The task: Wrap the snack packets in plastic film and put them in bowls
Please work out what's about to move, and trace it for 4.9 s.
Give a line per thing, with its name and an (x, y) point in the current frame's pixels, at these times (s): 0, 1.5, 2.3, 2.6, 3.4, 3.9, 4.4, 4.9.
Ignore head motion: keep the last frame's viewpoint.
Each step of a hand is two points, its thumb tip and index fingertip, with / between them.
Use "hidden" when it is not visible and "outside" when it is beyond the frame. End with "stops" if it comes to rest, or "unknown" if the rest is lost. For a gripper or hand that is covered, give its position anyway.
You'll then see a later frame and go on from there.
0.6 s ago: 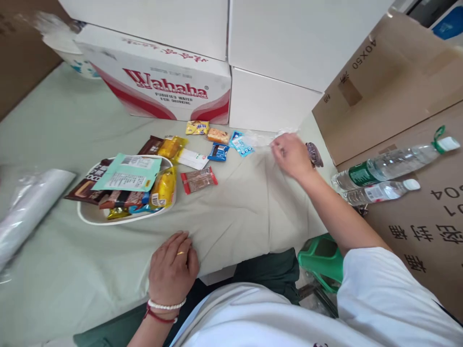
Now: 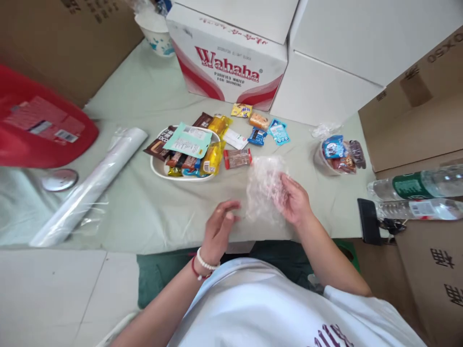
clear plastic film sheet: (265, 190) (257, 206) (259, 202) (258, 214) (264, 217) stops
red-edged brown snack packet: (237, 158) (237, 158) (237, 158) (237, 158) (265, 185) (256, 210) stops
dark blue snack packet: (258, 137) (258, 137) (258, 137) (258, 137) (258, 137) (258, 137) (267, 150) (259, 170)
left hand: (229, 212)/(236, 204) (241, 219)/(226, 207) (242, 213)/(237, 193) (234, 218)/(230, 196) stops
right hand: (279, 176)/(273, 177) (235, 246)/(225, 226) (258, 224)/(263, 198) (293, 195)/(291, 193) (267, 192)/(261, 180) (259, 150)/(261, 142) (267, 157)/(268, 145) (264, 174)/(260, 160)

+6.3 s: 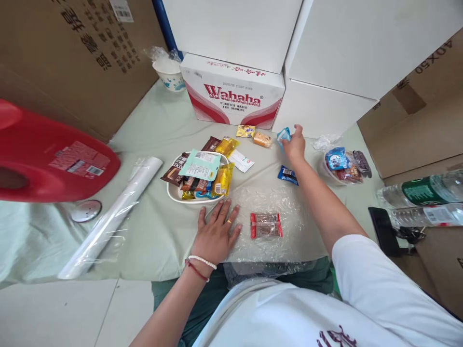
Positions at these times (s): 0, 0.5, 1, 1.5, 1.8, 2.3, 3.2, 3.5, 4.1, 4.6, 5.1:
clear plastic film sheet: (272, 225) (274, 224) (269, 221) (265, 219) (268, 223) (256, 217) (261, 220) (255, 223) (276, 223) (276, 221) (260, 218)
light blue snack sachets: (284, 136) (300, 157) (262, 224) (266, 227) (262, 227) (262, 227) (262, 224) (256, 225) (266, 224) (268, 221) (259, 218)
left hand: (238, 225)/(239, 207) (239, 225)/(240, 207) (239, 226)/(240, 207) (235, 225)/(238, 208) (233, 224)/(237, 209) (210, 252)/(215, 241) (242, 221)/(240, 218) (238, 218)/(227, 206) (260, 229)/(264, 229) (272, 235)/(271, 221) (265, 245)/(273, 230)
right hand: (285, 139)/(293, 128) (300, 163)/(296, 158) (258, 246)/(256, 222) (270, 250)/(267, 230) (288, 256)/(283, 251) (273, 208)/(271, 211) (261, 199)/(259, 201) (267, 236)/(255, 237) (272, 248)/(266, 249) (294, 220)/(294, 218) (265, 221)/(262, 220)

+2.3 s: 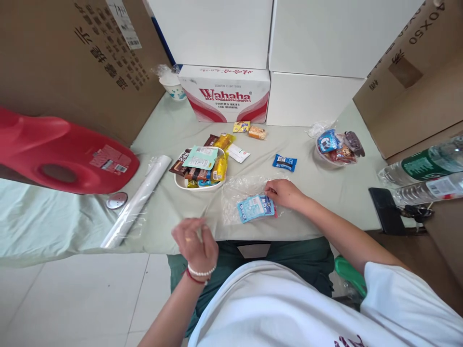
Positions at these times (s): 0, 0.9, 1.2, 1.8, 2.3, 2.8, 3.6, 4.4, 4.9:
clear plastic film sheet: (252, 200) (257, 203) (251, 205) (269, 203) (270, 203) (255, 201) (262, 213) (379, 133) (343, 142)
red-edged brown snack packet: (274, 210) (274, 210) hidden hidden hidden hidden (262, 217) (379, 135) (343, 142)
light blue snack sachets: (256, 207) (257, 206) (250, 206) (259, 204) (262, 203) (253, 200) (257, 198) (380, 119) hidden
left hand: (208, 225)/(212, 217) (240, 204)/(239, 203) (236, 202)/(226, 192) (254, 209)/(258, 210) (267, 215)/(265, 203) (261, 223)/(267, 210) (260, 212)/(255, 201) (228, 216)/(228, 213) (233, 220)/(238, 214)
right hand: (267, 192)/(266, 194) (255, 183)/(253, 185) (261, 215)/(251, 218) (266, 225)/(261, 227) (287, 201)/(288, 200) (259, 203)/(258, 203) (267, 201)/(261, 198) (388, 126)/(384, 119) (349, 135)/(345, 137)

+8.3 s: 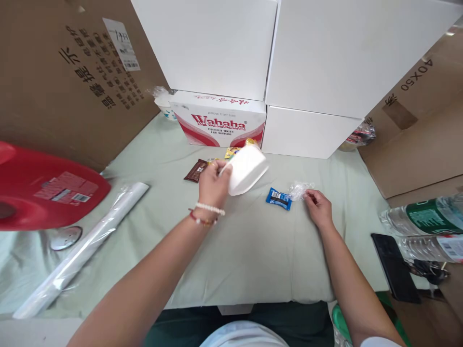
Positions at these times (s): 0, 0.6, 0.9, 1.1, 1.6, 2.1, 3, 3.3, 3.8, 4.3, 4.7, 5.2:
white square bowl: (246, 170) (163, 214) (209, 263) (228, 256) (319, 176) (316, 172) stops
clear plastic film sheet: (300, 191) (305, 190) (296, 212) (295, 324) (257, 286) (231, 261) (242, 264) (249, 270) (255, 279) (230, 269) (228, 242) (235, 253)
left hand: (230, 166)/(229, 169) (164, 245)/(171, 220) (195, 315)/(209, 316) (220, 298)/(234, 297) (195, 268)/(203, 263) (215, 279)/(226, 252) (218, 262)/(222, 255) (219, 281)/(217, 282) (225, 326)/(220, 319) (201, 275)/(195, 288) (185, 258)/(174, 254) (206, 261)/(212, 237)
right hand: (305, 194)/(304, 193) (309, 194)/(309, 192) (308, 212)/(313, 216) (292, 277)/(287, 252) (314, 196)/(319, 193) (245, 259)/(249, 254) (270, 246)/(272, 244) (282, 242)/(283, 243) (290, 237)/(290, 238) (237, 301)/(230, 287) (267, 250)/(255, 251) (257, 279)/(246, 281)

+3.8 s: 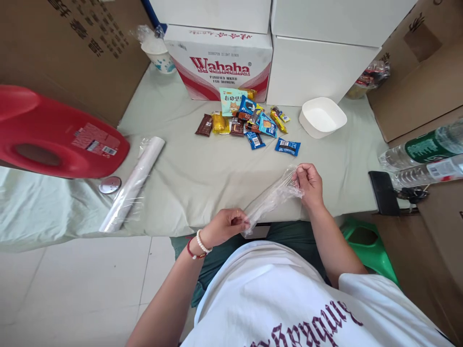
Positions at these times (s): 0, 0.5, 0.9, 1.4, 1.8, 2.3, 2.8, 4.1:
clear plastic film sheet: (271, 198) (250, 195) (244, 181) (251, 188) (260, 199) (253, 184) (249, 169) (264, 186)
left hand: (251, 228)/(246, 227) (227, 198)/(224, 209) (211, 193)/(201, 191) (227, 196)/(229, 180) (245, 189)/(241, 194) (222, 173)/(225, 173) (242, 185)/(242, 176) (236, 201)/(238, 185)
right hand: (299, 167)/(297, 171) (258, 213)/(251, 206) (277, 184)/(268, 186) (271, 204)/(262, 206) (287, 211)/(275, 213) (285, 184)/(275, 185) (273, 185)/(270, 182) (268, 135)/(268, 122)

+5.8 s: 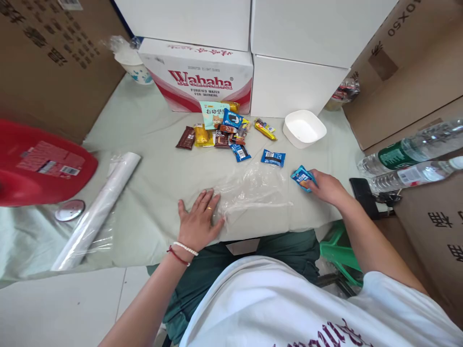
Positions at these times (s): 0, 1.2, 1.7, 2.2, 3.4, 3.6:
sky blue biscuit packet: (303, 177) hidden (245, 194) (240, 199) (249, 195) (246, 196)
left hand: (223, 214)/(220, 195) (234, 223)/(221, 196) (235, 230)/(222, 196) stops

